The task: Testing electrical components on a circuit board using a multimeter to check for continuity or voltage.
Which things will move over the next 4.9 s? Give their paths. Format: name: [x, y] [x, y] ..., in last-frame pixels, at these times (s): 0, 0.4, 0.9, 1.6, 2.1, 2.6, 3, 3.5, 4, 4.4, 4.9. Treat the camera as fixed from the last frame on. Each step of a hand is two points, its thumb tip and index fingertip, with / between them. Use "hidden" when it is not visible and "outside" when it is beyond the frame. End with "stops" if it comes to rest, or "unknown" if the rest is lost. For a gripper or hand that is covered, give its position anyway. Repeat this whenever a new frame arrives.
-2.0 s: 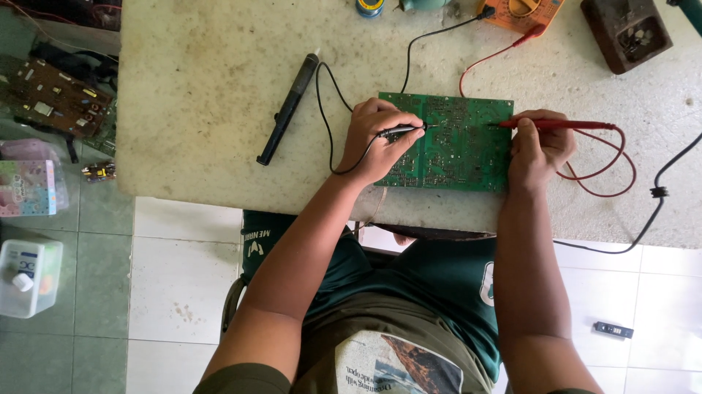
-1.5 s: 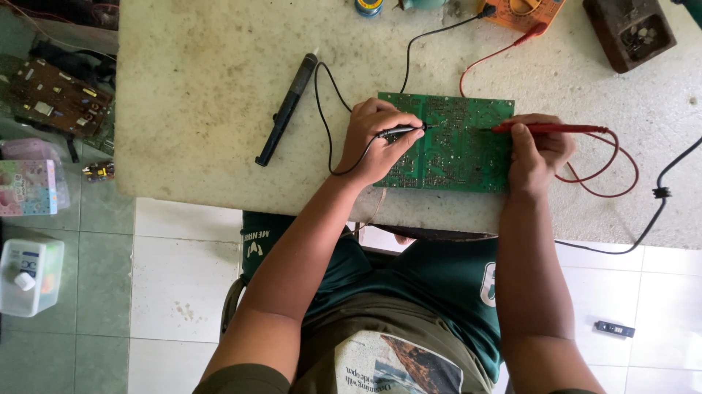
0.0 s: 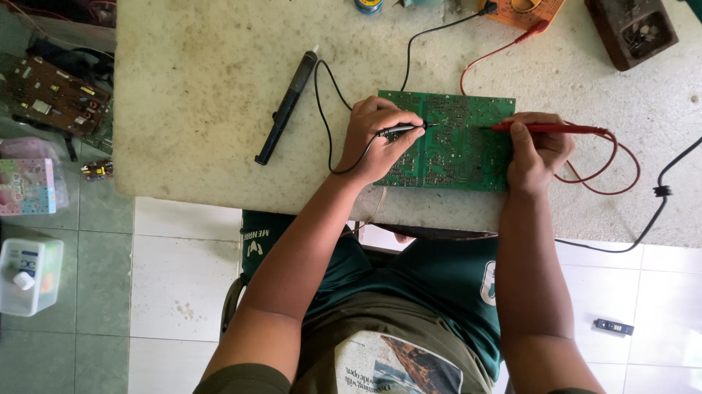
black multimeter probe: [401, 129] [405, 132] [423, 136] stops
red multimeter probe: [546, 128] [546, 128] [547, 127] [545, 128] [546, 129] [547, 129] [527, 134] [516, 144] stops
left hand: [422, 130]/[421, 126] [422, 130]/[423, 125] [440, 133]/[443, 129] stops
right hand: [516, 122]/[515, 122] [514, 118]/[518, 123] [512, 118]/[517, 122] [513, 118]/[517, 120] [512, 118]/[517, 121] [513, 118]/[518, 121] [505, 123]/[514, 125] [493, 138]/[502, 138] stops

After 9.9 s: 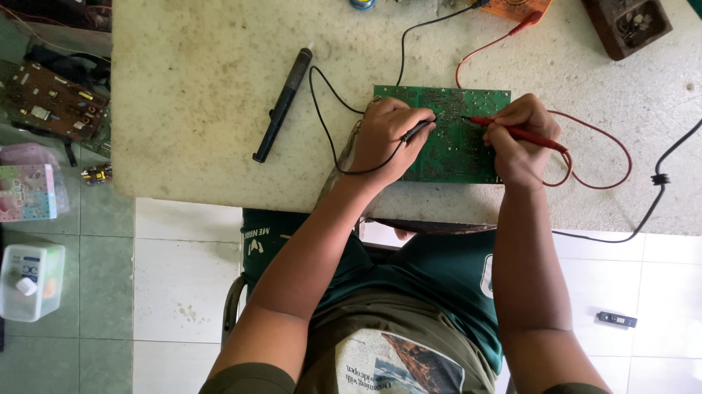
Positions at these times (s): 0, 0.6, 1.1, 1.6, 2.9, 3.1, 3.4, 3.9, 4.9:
red multimeter probe: [516, 132] [516, 132] [516, 131] [516, 132] [513, 131] [512, 131] [513, 131] [512, 130] [579, 130]
right hand: [497, 123]/[505, 123] [496, 122]/[505, 124] [498, 124]/[505, 123] [498, 124]/[505, 124] [493, 123]/[501, 123] [493, 122]/[501, 123] [493, 123]/[501, 123] [492, 123]/[501, 123] [558, 127]/[567, 127]

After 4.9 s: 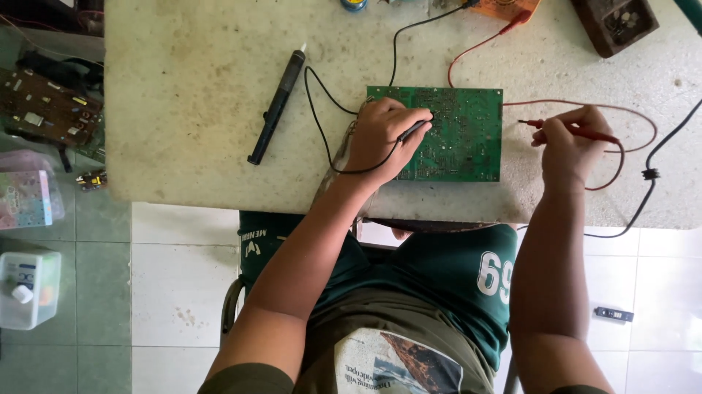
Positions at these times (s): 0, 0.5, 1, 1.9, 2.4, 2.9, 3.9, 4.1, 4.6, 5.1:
black multimeter probe: [412, 130] [413, 130] [416, 125] [410, 131] [420, 169] [401, 186] [396, 178] stops
red multimeter probe: [569, 129] [571, 138] [571, 138] [571, 138] [584, 147] [556, 182] [542, 184] stops
left hand: [427, 124]/[429, 122] [427, 125]/[429, 121] [427, 121]/[434, 116] [423, 121]/[431, 116] [431, 160]/[440, 148] [413, 180]/[417, 171] [412, 174]/[407, 170] stops
right hand: [549, 126]/[558, 127] [535, 169]/[542, 149] outside [542, 202]/[553, 175] [585, 145]/[586, 143] [543, 182]/[554, 180] [533, 182]/[547, 189] stops

